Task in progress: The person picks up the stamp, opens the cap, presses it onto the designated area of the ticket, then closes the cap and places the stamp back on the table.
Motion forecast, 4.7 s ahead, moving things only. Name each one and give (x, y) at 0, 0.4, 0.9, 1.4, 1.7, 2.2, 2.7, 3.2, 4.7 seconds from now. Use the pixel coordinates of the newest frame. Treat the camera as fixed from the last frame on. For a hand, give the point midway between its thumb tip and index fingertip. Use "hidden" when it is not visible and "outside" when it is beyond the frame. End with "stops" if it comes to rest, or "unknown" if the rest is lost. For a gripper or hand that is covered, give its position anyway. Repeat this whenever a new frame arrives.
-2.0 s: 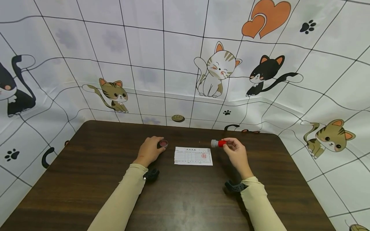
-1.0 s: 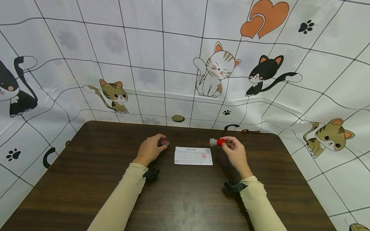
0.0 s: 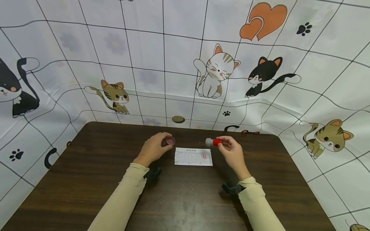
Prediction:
red and gray stamp: (214, 142) (212, 142) (211, 142) (207, 142) (205, 142) (200, 145) (198, 146) (197, 148) (199, 150)
round translucent gray stamp cap: (170, 141) (172, 142) (173, 141) (177, 143) (179, 143) (183, 144) (185, 146) (186, 147) (190, 150)
left hand: (170, 141) (171, 143) (174, 140) (178, 142) (180, 144) (183, 145) (185, 148) (186, 148) (190, 151)
right hand: (216, 141) (214, 140) (212, 141) (210, 142) (207, 144) (202, 146) (200, 147) (199, 149) (199, 152)

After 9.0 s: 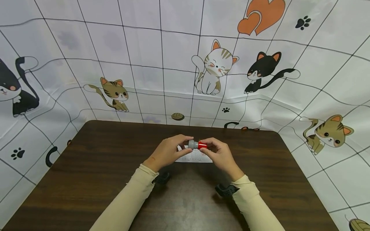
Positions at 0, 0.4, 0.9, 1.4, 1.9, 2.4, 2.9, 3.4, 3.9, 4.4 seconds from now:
red and gray stamp: (199, 145) (199, 145) (199, 145) (200, 145) (204, 141) (214, 141) (226, 139) (229, 138) (229, 137) (226, 138)
round translucent gray stamp cap: (191, 144) (190, 145) (191, 145) (191, 144) (196, 141) (206, 140) (219, 139) (223, 139) (225, 140) (222, 142)
left hand: (190, 145) (189, 147) (190, 147) (191, 146) (185, 141) (178, 150) (181, 153) stops
right hand: (198, 147) (198, 146) (198, 146) (198, 146) (203, 142) (213, 140) (225, 138) (229, 137) (225, 133) (221, 134)

